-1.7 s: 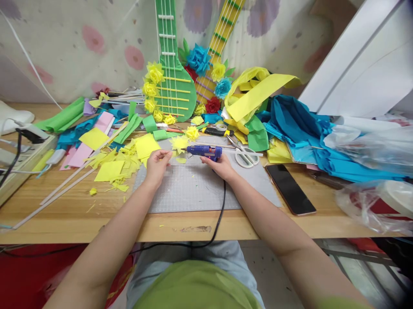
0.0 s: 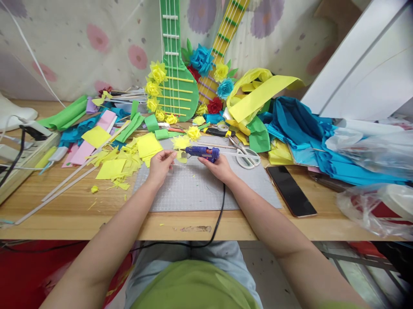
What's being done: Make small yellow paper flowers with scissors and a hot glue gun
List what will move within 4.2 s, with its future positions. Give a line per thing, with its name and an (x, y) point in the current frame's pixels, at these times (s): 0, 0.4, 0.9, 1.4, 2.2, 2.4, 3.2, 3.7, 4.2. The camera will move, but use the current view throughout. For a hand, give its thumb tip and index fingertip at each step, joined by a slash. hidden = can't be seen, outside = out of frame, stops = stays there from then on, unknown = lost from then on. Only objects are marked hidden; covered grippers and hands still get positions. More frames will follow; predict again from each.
blue hot glue gun: (205, 153) (220, 143) (222, 142) (223, 142) (223, 142) (223, 141) (223, 141) (227, 141) (227, 141)
small yellow paper flower: (181, 142) (181, 144) (187, 141) (188, 142) (186, 144) (186, 145) (186, 145) (176, 140) (174, 136)
left hand: (178, 153)/(176, 153) (176, 148)/(168, 139) (183, 144)/(189, 127) (186, 147)/(193, 131) (182, 156)/(189, 133) (182, 156)/(190, 135) (179, 151)/(190, 136) (168, 139)/(157, 126) (167, 134)/(160, 114)
right hand: (199, 158)/(200, 158) (213, 146)/(214, 157) (215, 144)/(216, 155) (215, 144)/(216, 155) (216, 144)/(216, 155) (216, 144)/(216, 155) (216, 144)/(216, 156) (220, 142)/(217, 150) (221, 141)/(217, 149)

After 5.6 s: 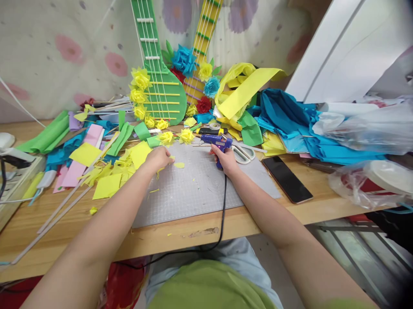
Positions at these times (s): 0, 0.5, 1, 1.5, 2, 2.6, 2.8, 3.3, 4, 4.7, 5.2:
stack of yellow paper squares: (139, 154) (139, 154) (139, 154) (139, 154) (139, 154) (139, 154) (139, 154) (139, 154) (150, 166) (151, 166) (148, 163)
left hand: (173, 162)/(169, 158) (174, 161)/(167, 160) (174, 162)/(169, 159) (176, 162)/(171, 156) (174, 160)/(172, 156) (178, 169)/(181, 160) (177, 171)/(177, 166) (177, 169)/(180, 163) (162, 153)/(158, 149) (157, 151)/(157, 137) (141, 148)/(136, 145)
right hand: (213, 144)/(211, 153) (213, 144)/(212, 153) (213, 145)/(212, 152) (215, 139)/(214, 143) (217, 139)/(216, 143) (216, 140)/(216, 146) (215, 140)/(216, 146) (212, 143)/(215, 146) (213, 147)/(217, 146) (212, 148)/(217, 146) (216, 150)/(229, 147)

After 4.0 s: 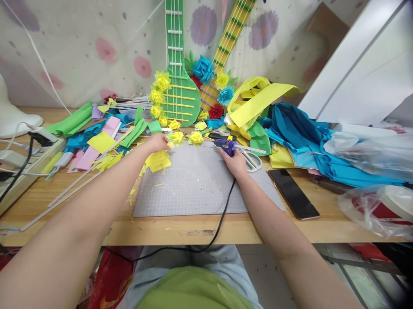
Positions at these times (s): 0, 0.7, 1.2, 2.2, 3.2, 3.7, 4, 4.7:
stack of yellow paper squares: (158, 160) (158, 160) (157, 157) (151, 151) (149, 157) (146, 155) stops
yellow paper square: hidden hidden hidden hidden (151, 157) (158, 156) (191, 161) (188, 162)
left hand: (171, 150)/(168, 145) (167, 147)/(168, 134) (152, 142)/(148, 138) (173, 165)/(173, 157) (148, 157)/(148, 156) (161, 156)/(164, 156) (179, 167)/(183, 170) (181, 169)/(180, 159)
right hand: (220, 150)/(224, 151) (220, 151)/(225, 151) (224, 153)/(236, 153) (210, 172)/(222, 172) (195, 157)/(202, 162) (197, 160)/(201, 146) (198, 170)/(192, 152) (199, 164)/(197, 160)

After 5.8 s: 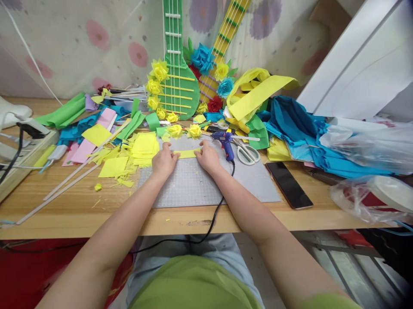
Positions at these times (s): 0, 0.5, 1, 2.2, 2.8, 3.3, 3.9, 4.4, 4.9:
yellow paper square: (187, 154) (187, 154) (190, 153) (183, 154) (185, 154) (190, 153) (192, 145) (192, 148) (191, 149)
left hand: (178, 154)/(170, 145) (178, 154)/(180, 153) (188, 155)/(181, 153) (171, 157)/(172, 151) (179, 157)/(175, 149) (182, 156)/(186, 152) (180, 153)/(182, 149) (186, 158)/(187, 158) (185, 159)/(186, 160)
right hand: (198, 152)/(200, 146) (198, 151)/(199, 146) (193, 152)/(198, 147) (194, 154)/(191, 151) (194, 156)/(190, 147) (195, 155)/(190, 151) (197, 156)/(191, 155) (198, 158)/(191, 158) (192, 160)/(192, 160)

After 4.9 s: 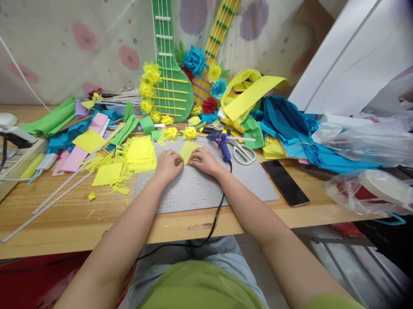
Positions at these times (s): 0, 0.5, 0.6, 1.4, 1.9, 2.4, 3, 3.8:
right hand: (189, 163)/(189, 163) (191, 159)/(189, 153) (191, 159)/(190, 153) (191, 159)/(191, 152) (191, 159)/(191, 153) (192, 159)/(191, 153) (199, 158)/(195, 152) (198, 157)/(194, 153)

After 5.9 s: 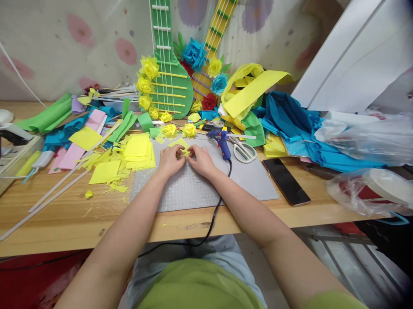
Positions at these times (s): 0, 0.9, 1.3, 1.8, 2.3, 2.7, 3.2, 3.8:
left hand: (184, 156)/(184, 150) (185, 157)/(184, 156) (181, 157)/(183, 156) (179, 157)/(183, 156) (172, 157)/(179, 149) (181, 157)/(180, 152) (176, 163)/(183, 152) (181, 157)/(181, 153)

